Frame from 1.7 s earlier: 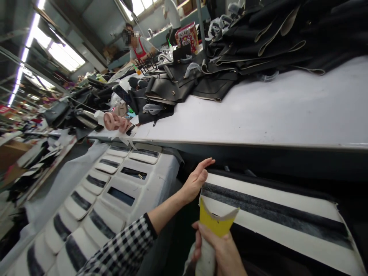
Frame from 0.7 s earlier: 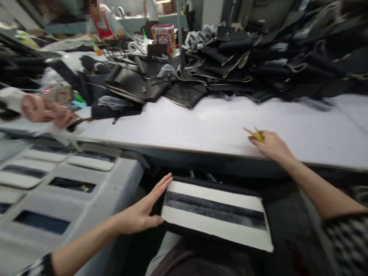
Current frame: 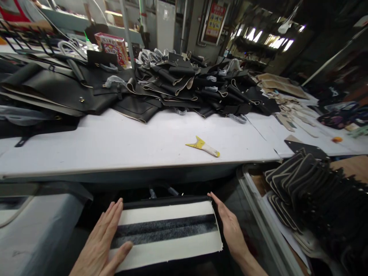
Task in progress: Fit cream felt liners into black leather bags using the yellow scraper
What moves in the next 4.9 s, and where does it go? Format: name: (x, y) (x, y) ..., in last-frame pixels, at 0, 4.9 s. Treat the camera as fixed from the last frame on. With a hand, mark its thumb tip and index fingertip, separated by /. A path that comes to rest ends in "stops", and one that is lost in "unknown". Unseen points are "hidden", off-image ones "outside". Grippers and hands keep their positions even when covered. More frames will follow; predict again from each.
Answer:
left hand: (129, 237)/(123, 205) (115, 215)/(117, 207)
right hand: (219, 202)/(211, 193) (214, 208)/(212, 198)

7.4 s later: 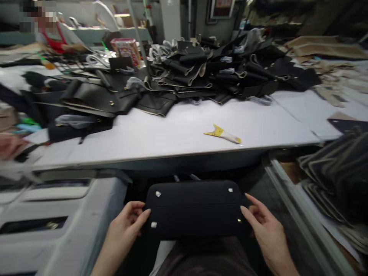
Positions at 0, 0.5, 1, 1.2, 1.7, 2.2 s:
left hand: (151, 210)/(145, 207) (146, 218)/(143, 224) (148, 213)/(143, 224) (150, 214)/(143, 225) (151, 218)/(149, 205) (176, 208)/(175, 186)

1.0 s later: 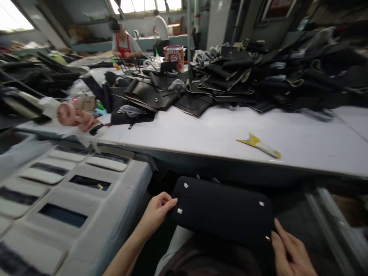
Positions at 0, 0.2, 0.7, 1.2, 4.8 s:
left hand: (179, 198)/(172, 206) (181, 199)/(172, 207) (182, 203)/(181, 191) (204, 203)/(205, 182) unknown
right hand: (276, 238)/(279, 222) (278, 241)/(287, 221) (248, 228)/(262, 206) (244, 218)/(252, 196) (170, 162)/(183, 147)

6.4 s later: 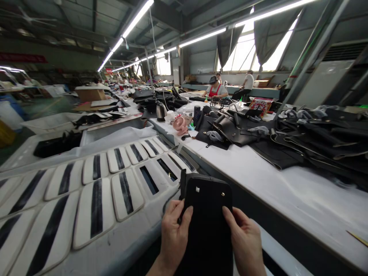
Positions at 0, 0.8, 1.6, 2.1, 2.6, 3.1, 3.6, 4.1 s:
black leather bag with cream felt base: (204, 230) (235, 250) (224, 240) (221, 256) (226, 264) (229, 273) (217, 274) (220, 267)
black base panel with metal studs: (208, 228) (237, 246) (228, 237) (226, 251) (232, 273) outside (224, 271) (225, 265)
left hand: (189, 209)/(193, 205) (218, 217)/(217, 205) (226, 194)/(230, 198) (239, 217)/(243, 207) (241, 227)/(247, 216) (239, 225)/(244, 214) (223, 197)/(240, 207) (234, 215)/(238, 204)
right hand: (223, 207)/(220, 207) (252, 236)/(249, 234) (238, 217)/(234, 221) (239, 232)/(234, 238) outside outside (236, 225)/(238, 228) (235, 214)/(237, 219)

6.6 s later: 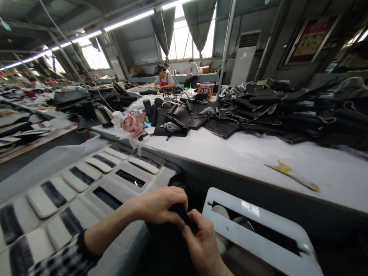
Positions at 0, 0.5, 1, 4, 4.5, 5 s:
black leather bag with cream felt base: (170, 242) (136, 237) (158, 244) hidden hidden hidden
black base panel with metal studs: (173, 245) (139, 241) (158, 237) hidden hidden hidden
right hand: (180, 221)/(184, 230) (210, 224)/(207, 210) (171, 212)/(175, 204) unknown

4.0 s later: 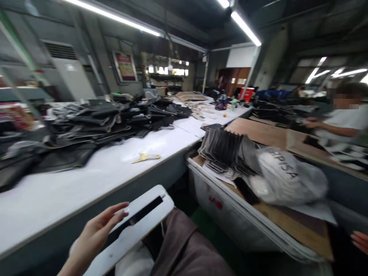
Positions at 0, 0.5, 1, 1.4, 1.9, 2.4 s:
black leather bag with gold clasp: hidden hidden (112, 135) (107, 139) (71, 147) (62, 194)

